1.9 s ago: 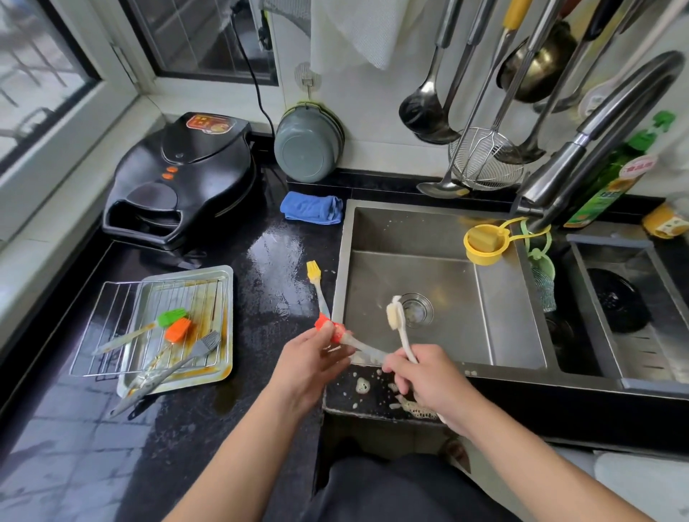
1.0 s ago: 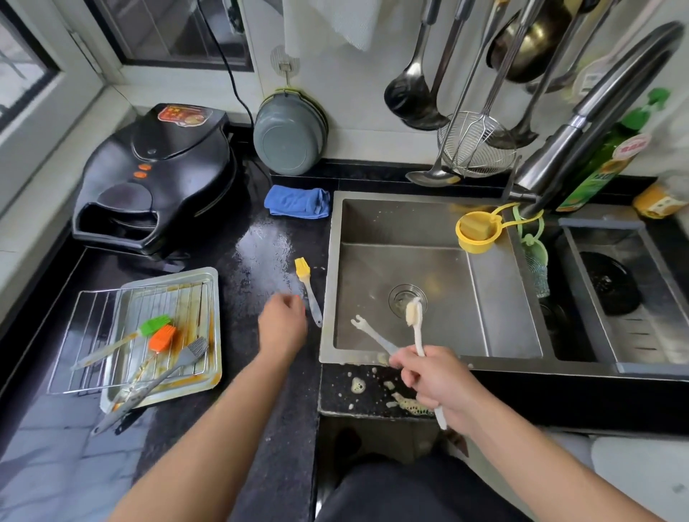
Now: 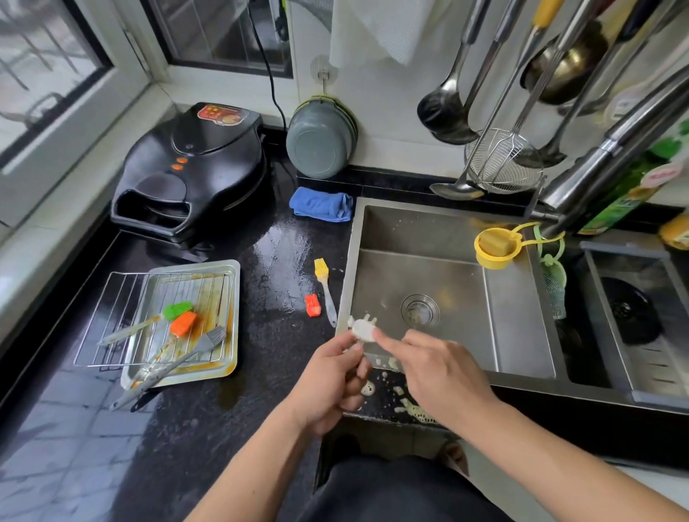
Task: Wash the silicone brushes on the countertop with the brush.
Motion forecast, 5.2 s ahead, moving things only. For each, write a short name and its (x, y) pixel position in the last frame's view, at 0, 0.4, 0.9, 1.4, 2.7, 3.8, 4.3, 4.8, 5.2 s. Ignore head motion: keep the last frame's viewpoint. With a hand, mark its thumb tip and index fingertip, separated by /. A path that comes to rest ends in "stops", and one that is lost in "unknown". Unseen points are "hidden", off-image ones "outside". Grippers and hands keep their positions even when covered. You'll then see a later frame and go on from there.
white scrubbing brush: (377, 337) (370, 337) (361, 356) (352, 368) (379, 322) (351, 333) (383, 332) (424, 340) (435, 347)
red silicone brush head: (312, 306) (312, 306) (312, 306) (312, 306) (312, 306) (312, 306) (312, 306) (312, 306) (325, 317)
translucent silicone brush handle: (356, 346) (356, 334) (352, 334) (347, 338) (358, 341) (340, 339) (334, 329) (402, 343) (412, 353)
left hand: (362, 344)/(374, 343) (367, 363)/(381, 334) (353, 370)/(373, 323) (306, 321)/(363, 317) (361, 348)/(377, 338) (346, 353)/(362, 330) (339, 344)/(349, 352) (342, 313)/(335, 312) (308, 312)/(298, 306)
right hand: (406, 353)/(374, 323) (399, 356)/(364, 325) (379, 373)/(352, 346) (375, 383)/(345, 359) (402, 340)/(374, 312) (369, 346)/(346, 320) (367, 332)/(365, 345) (401, 340)/(398, 344) (412, 343)/(405, 357)

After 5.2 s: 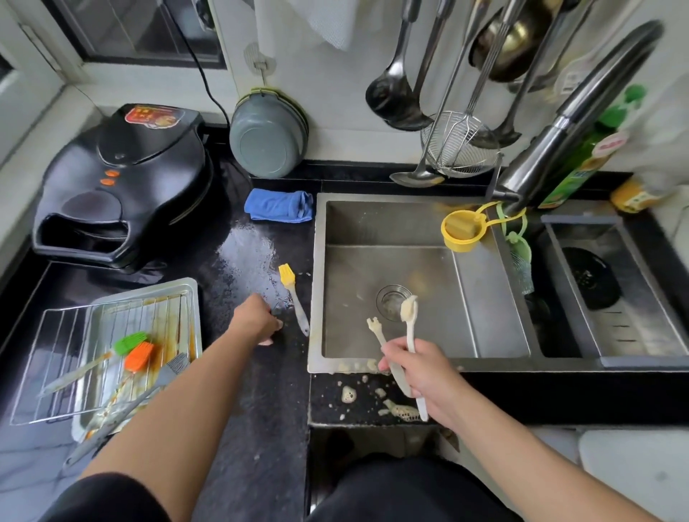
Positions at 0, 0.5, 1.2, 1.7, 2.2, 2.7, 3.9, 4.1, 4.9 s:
white scrubbing brush: (411, 347) (390, 342) (378, 345) (374, 352) (375, 355) (376, 355) (372, 354) (371, 353) (377, 328)
red silicone brush head: (294, 329) (319, 351) (309, 353) (314, 360) (316, 362) (314, 360) (315, 353) (319, 353) (259, 307)
translucent silicone brush handle: (390, 356) (362, 353) (353, 360) (354, 372) (354, 374) (352, 373) (350, 366) (349, 367) (287, 335)
left hand: (278, 323)/(267, 318) (320, 350)/(318, 349) (305, 352)/(297, 353) (308, 356)/(304, 354) (309, 357)/(304, 356) (306, 356)/(301, 355) (309, 347)/(301, 348) (311, 350)/(303, 351) (251, 300)/(256, 300)
right hand: (388, 346)/(383, 361) (365, 356)/(359, 360) (357, 363)/(349, 370) (356, 373)/(353, 382) (356, 376)/(355, 384) (354, 376)/(351, 382) (350, 367)/(345, 374) (350, 367)/(347, 377) (371, 341)/(373, 358)

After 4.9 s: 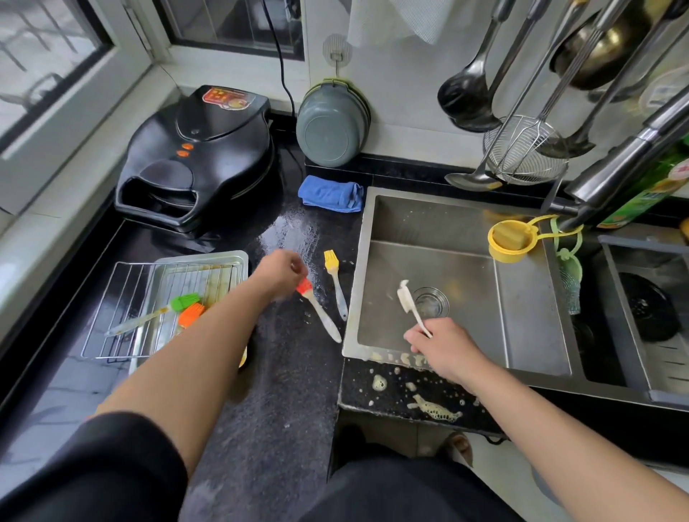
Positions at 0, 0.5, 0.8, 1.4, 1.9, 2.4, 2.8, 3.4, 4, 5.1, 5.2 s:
white scrubbing brush: (419, 321) (330, 323) (313, 328) (347, 320) (386, 320) (366, 346) (389, 311) (387, 321) (371, 338) (374, 345) (398, 321)
orange silicone brush: (185, 322) (185, 322) (185, 322) (218, 336) (360, 350) (359, 351) (351, 362) (352, 363) (355, 373) (352, 358) (355, 364)
left hand: (297, 279)/(302, 279) (246, 344)/(257, 333) (165, 341)/(167, 336) (219, 332)/(221, 338) (366, 365)/(378, 338) (368, 367)/(382, 339) (366, 374)/(379, 332) (368, 376)/(382, 338) (367, 385)/(383, 350) (367, 366)/(384, 339) (368, 372)/(385, 349)
right hand: (410, 333)/(412, 350) (324, 337)/(332, 352) (309, 341)/(316, 356) (351, 327)/(359, 353) (414, 341)/(378, 312) (400, 360)/(364, 333) (409, 329)/(386, 298) (411, 337)/(382, 311) (394, 351)/(364, 327) (398, 361)/(370, 333) (416, 332)/(396, 305)

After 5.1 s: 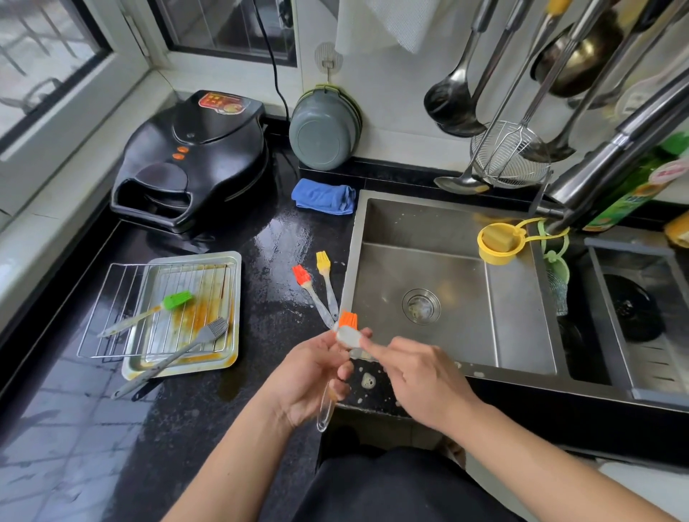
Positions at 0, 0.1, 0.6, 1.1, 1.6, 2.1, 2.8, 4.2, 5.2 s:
white scrubbing brush: (361, 342) (384, 319) (354, 350) (369, 338) (352, 349) (361, 329) (347, 357) (331, 392) (337, 350)
orange silicone brush: (339, 355) (342, 361) (337, 362) (340, 374) (339, 366) (335, 369) (335, 360) (308, 341) (316, 309)
left hand: (354, 362)/(371, 337) (355, 369)/(372, 347) (350, 355)/(359, 353) (355, 373)/(367, 351) (351, 367)/(367, 349) (345, 367)/(364, 349) (349, 376)/(360, 332) (307, 318)/(334, 304) (327, 315)/(343, 295)
right hand: (384, 358)/(357, 330) (402, 330)/(382, 303) (384, 363)/(351, 336) (396, 352)/(366, 327) (377, 365)/(347, 340) (380, 342)/(356, 321) (373, 377)/(342, 355) (361, 401)/(327, 381) (366, 362)/(335, 342)

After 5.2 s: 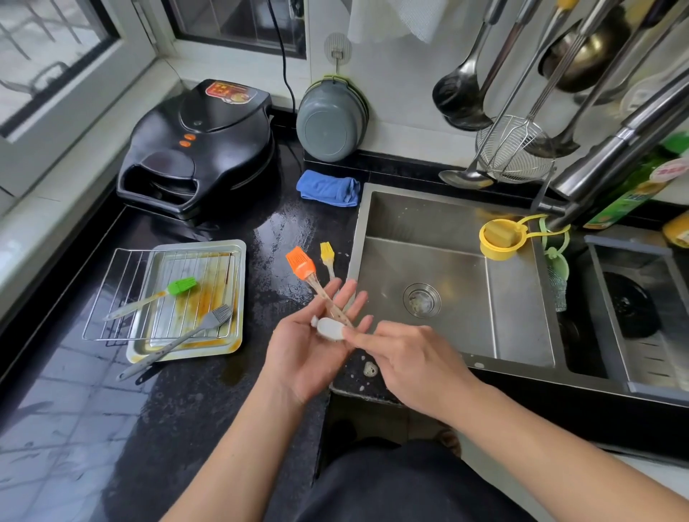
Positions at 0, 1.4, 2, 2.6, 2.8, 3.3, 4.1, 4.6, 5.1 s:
white scrubbing brush: (343, 334) (347, 329) (365, 300) (346, 322) (342, 323) (317, 358) (343, 320) (347, 326) (374, 297)
orange silicone brush: (323, 294) (334, 321) (331, 338) (330, 328) (324, 332) (319, 314) (331, 320) (341, 314) (339, 329)
left hand: (334, 300)/(350, 282) (346, 360)/(363, 319) (331, 394)/(359, 307) (333, 369)/(360, 311) (315, 316)/(353, 307) (286, 296)/(335, 298) (298, 294)/(349, 301) (353, 347)/(361, 311) (330, 329)/(349, 339)
right hand: (371, 346)/(342, 326) (378, 346)/(344, 320) (386, 310)/(360, 288) (369, 338)/(341, 316) (366, 339)/(337, 314) (343, 373)/(309, 351) (370, 340)/(337, 316) (373, 347)/(345, 319) (391, 311)/(373, 285)

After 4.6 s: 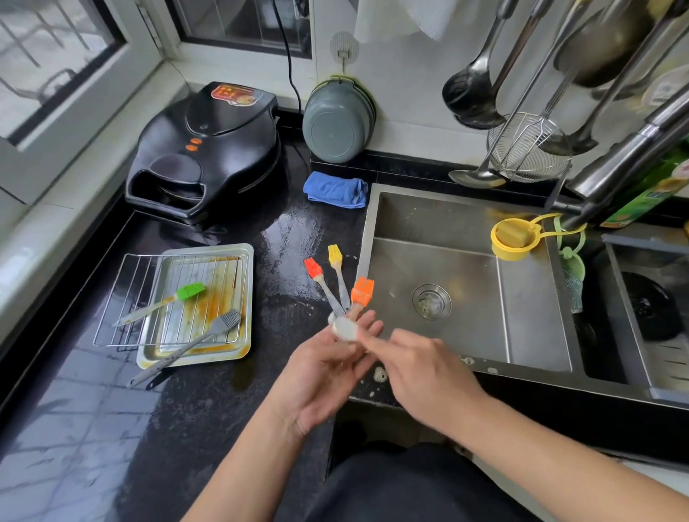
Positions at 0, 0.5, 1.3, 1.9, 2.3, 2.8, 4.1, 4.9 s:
white scrubbing brush: (356, 334) (384, 303) (365, 322) (382, 322) (373, 329) (405, 303) (372, 306) (376, 302)
orange silicone brush: (350, 321) (349, 336) (337, 333) (348, 343) (354, 333) (343, 331) (328, 329) (332, 327)
left hand: (363, 355)/(371, 317) (339, 336)/(358, 346) (329, 339)/(337, 359) (335, 337)/(332, 361) (343, 335)/(336, 359) (341, 342)/(332, 363) (324, 346)/(323, 355) (326, 338)/(317, 353)
right hand: (384, 355)/(354, 326) (401, 317)/(383, 291) (395, 343)/(363, 309) (407, 347)/(380, 314) (394, 350)/(368, 318) (422, 316)/(404, 291) (391, 321)/(368, 295) (392, 314)/(375, 290)

